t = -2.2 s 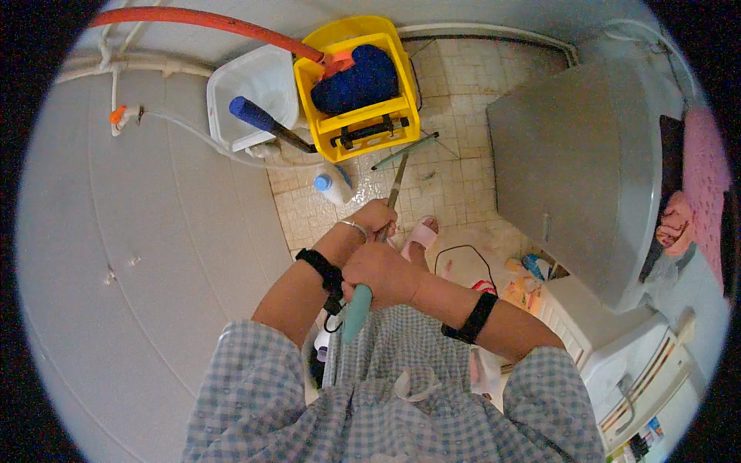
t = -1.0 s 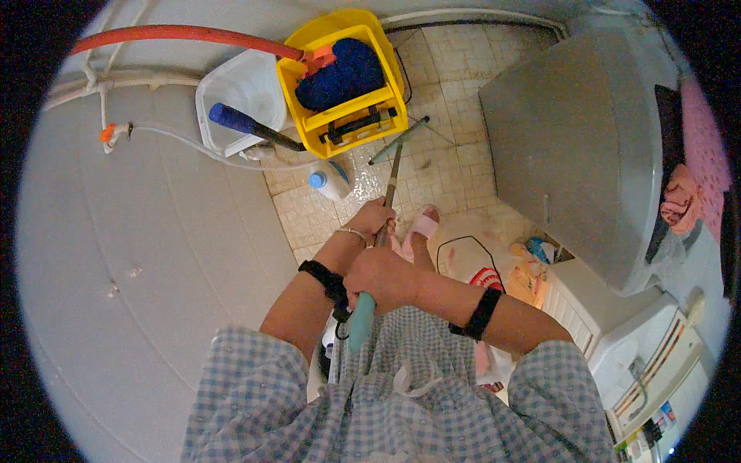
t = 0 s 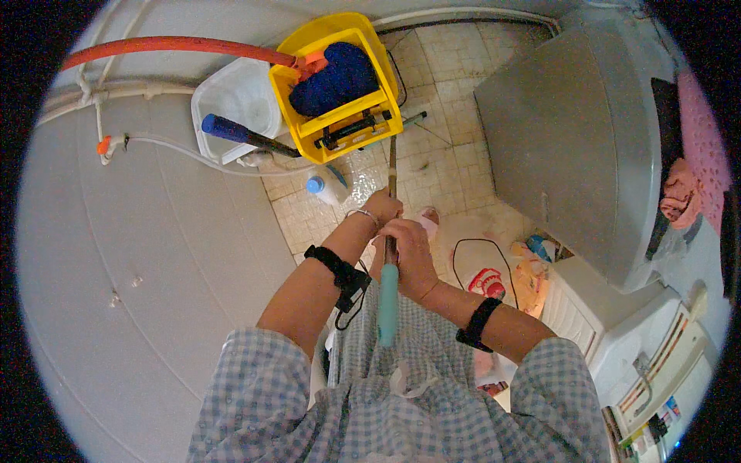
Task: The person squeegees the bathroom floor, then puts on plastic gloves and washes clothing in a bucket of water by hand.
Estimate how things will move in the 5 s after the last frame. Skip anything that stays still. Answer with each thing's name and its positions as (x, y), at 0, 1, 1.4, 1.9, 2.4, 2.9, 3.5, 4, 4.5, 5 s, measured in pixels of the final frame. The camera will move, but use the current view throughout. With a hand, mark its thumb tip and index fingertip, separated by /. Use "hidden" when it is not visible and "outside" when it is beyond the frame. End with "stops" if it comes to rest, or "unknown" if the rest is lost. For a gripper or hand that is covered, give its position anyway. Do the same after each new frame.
long-handled teal floor squeegee: (393, 181) (411, 186) (424, 172) (430, 182) (434, 170) (447, 195) (415, 197) (389, 173) (372, 194) (378, 227)
left hand: (400, 209)/(397, 211) (413, 234)/(412, 228) (426, 218)/(424, 213) (431, 230)/(427, 222) (436, 216)/(438, 204) (450, 236)/(443, 225) (415, 244)/(413, 229) (394, 224)/(393, 212) (374, 242)/(375, 237) (380, 273)/(375, 260)
right hand: (392, 248)/(390, 232) (407, 204)/(408, 202) (412, 189)/(415, 192) (418, 201)/(424, 194) (426, 194)/(427, 192) (431, 207)/(435, 204) (400, 218)/(403, 217) (381, 192)/(385, 188) (368, 207)/(373, 203) (371, 241)/(377, 229)

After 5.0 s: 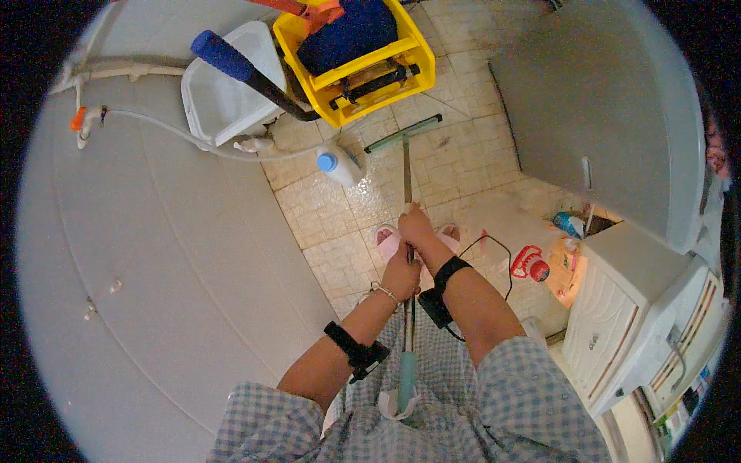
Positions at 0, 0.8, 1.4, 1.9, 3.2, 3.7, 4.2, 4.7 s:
long-handled teal floor squeegee: (409, 203) (417, 188) (423, 222) (421, 243) (423, 238) (405, 181) (376, 168) (412, 233)
left hand: (419, 256)/(409, 241) (426, 254)/(416, 232) (429, 279)/(421, 263) (426, 294)/(424, 273) (434, 286)/(425, 267) (415, 243)/(414, 228) (391, 218)/(382, 202) (424, 294)/(410, 267)
right hand: (400, 221)/(404, 208) (408, 212)/(412, 207) (412, 245)/(417, 243) (414, 261)/(418, 259) (416, 255)/(422, 250) (400, 202)/(404, 197) (384, 183)/(387, 178) (416, 247)/(419, 244)

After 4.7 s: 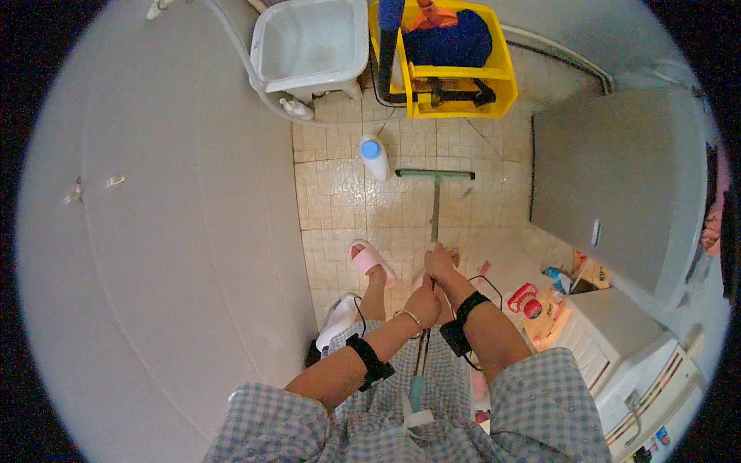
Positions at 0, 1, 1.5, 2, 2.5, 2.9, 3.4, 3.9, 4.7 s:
long-handled teal floor squeegee: (434, 241) (382, 263) (318, 216) (298, 179) (315, 228) (314, 233) (357, 266) (451, 266) (431, 278)
left hand: (439, 299)/(429, 271) (388, 309)/(386, 286) (312, 262)/(315, 252) (295, 223)/(299, 214) (315, 278)/(312, 256) (313, 284)/(315, 268) (371, 314)/(365, 296) (459, 319)/(458, 306) (430, 331)/(429, 318)
right hand: (429, 257)/(432, 255) (376, 285)/(377, 283) (332, 241)/(335, 234) (311, 201)/(315, 199) (323, 248)/(326, 244) (324, 256)/(328, 254) (355, 277)/(358, 277) (439, 280)/(442, 276) (415, 281)/(416, 281)

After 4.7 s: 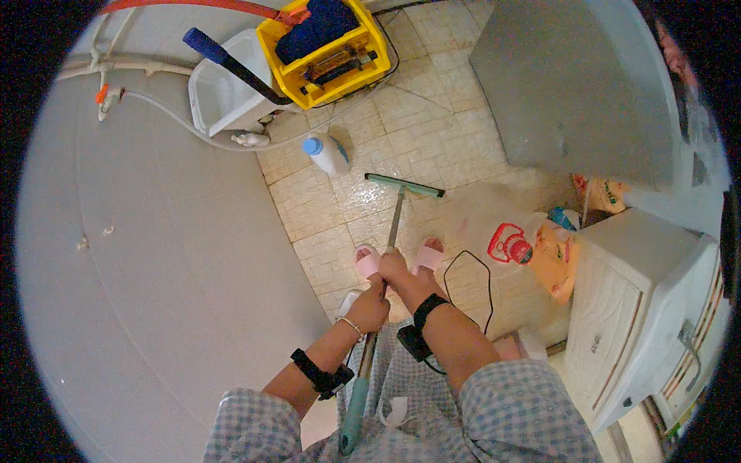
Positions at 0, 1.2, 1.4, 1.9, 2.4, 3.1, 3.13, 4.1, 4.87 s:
long-handled teal floor squeegee: (390, 247) (400, 211) (443, 180) (439, 191) (402, 216) (343, 250) (349, 248) (333, 253) (429, 253)
left hand: (385, 298)/(385, 285) (378, 262)/(382, 234) (429, 224)/(433, 209) (421, 239)/(426, 212) (391, 271)/(399, 245) (321, 302)/(328, 279) (326, 301)/(335, 277) (314, 309)/(321, 293) (408, 292)/(406, 286)
right hand: (385, 256)/(389, 256) (398, 226)/(402, 228) (440, 190)/(442, 196) (424, 208)/(430, 209) (387, 237)/(395, 236) (331, 270)/(335, 268) (336, 266)/(340, 264) (318, 272)/(322, 270) (429, 256)/(436, 250)

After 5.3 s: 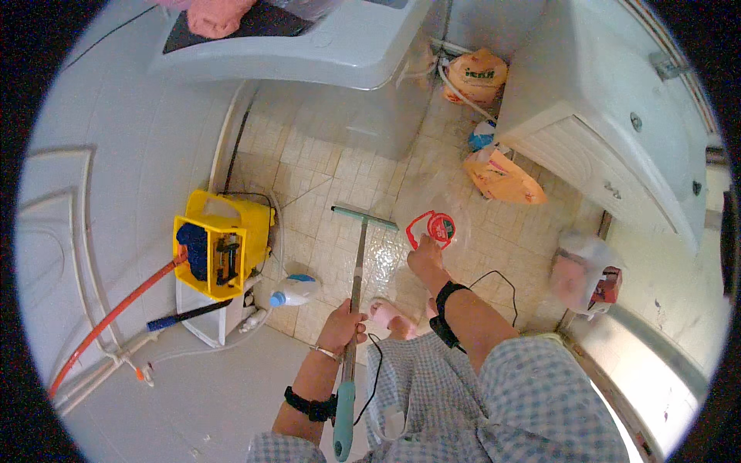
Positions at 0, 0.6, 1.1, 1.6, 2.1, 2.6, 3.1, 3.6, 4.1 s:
long-handled teal floor squeegee: (358, 275) (347, 258) (360, 257) (383, 249) (441, 243) (463, 210) (456, 183) (479, 171) (431, 227)
large clear plastic jug with red cap and handle: (433, 215) (435, 220) (457, 224) (513, 250) (535, 258) (536, 264) stops
left hand: (363, 312)/(359, 308) (335, 296)/(338, 287) (350, 295)/(352, 285) (369, 280)/(370, 279) (427, 274)/(430, 273) (456, 227)/(463, 230) (467, 203)/(475, 203) (492, 186)/(495, 187) (444, 259)/(440, 261)
right hand: (414, 251)/(423, 237) (415, 252)/(418, 235) (440, 255)/(443, 251) (511, 271)/(513, 270) (524, 278)/(541, 273) (460, 254)/(449, 262) (449, 200)/(451, 204) (491, 185)/(483, 177) (419, 249)/(424, 247)

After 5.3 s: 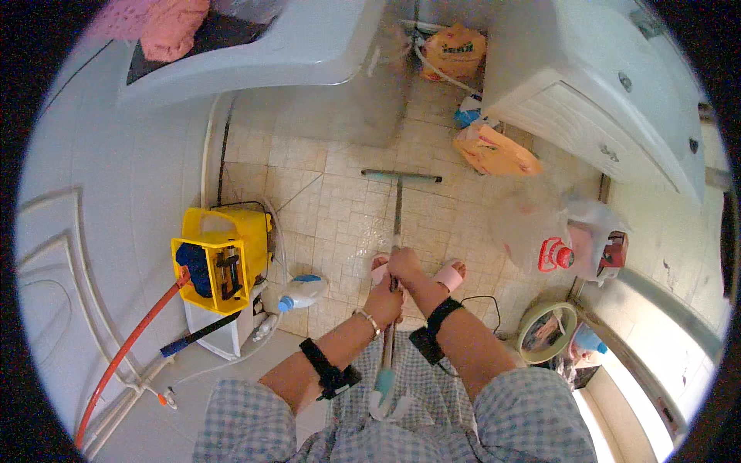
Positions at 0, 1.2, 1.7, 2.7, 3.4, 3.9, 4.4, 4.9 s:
long-handled teal floor squeegee: (396, 245) (389, 268) (374, 352) (377, 384) (372, 377) (393, 374) (382, 366) (372, 358)
left hand: (399, 291)/(397, 278) (400, 313)/(400, 310) (398, 384)/(398, 380) (385, 395)/(389, 392) (379, 374)/(392, 367) (394, 346)/(395, 339) (385, 333)/(388, 334) (350, 320)/(351, 317)
right hand: (390, 264)/(396, 258) (412, 274)/(416, 269) (390, 350)/(396, 349) (381, 373)/(392, 373) (373, 385)/(377, 381) (383, 394)/(387, 389) (364, 377)/(368, 374) (353, 379)/(360, 372)

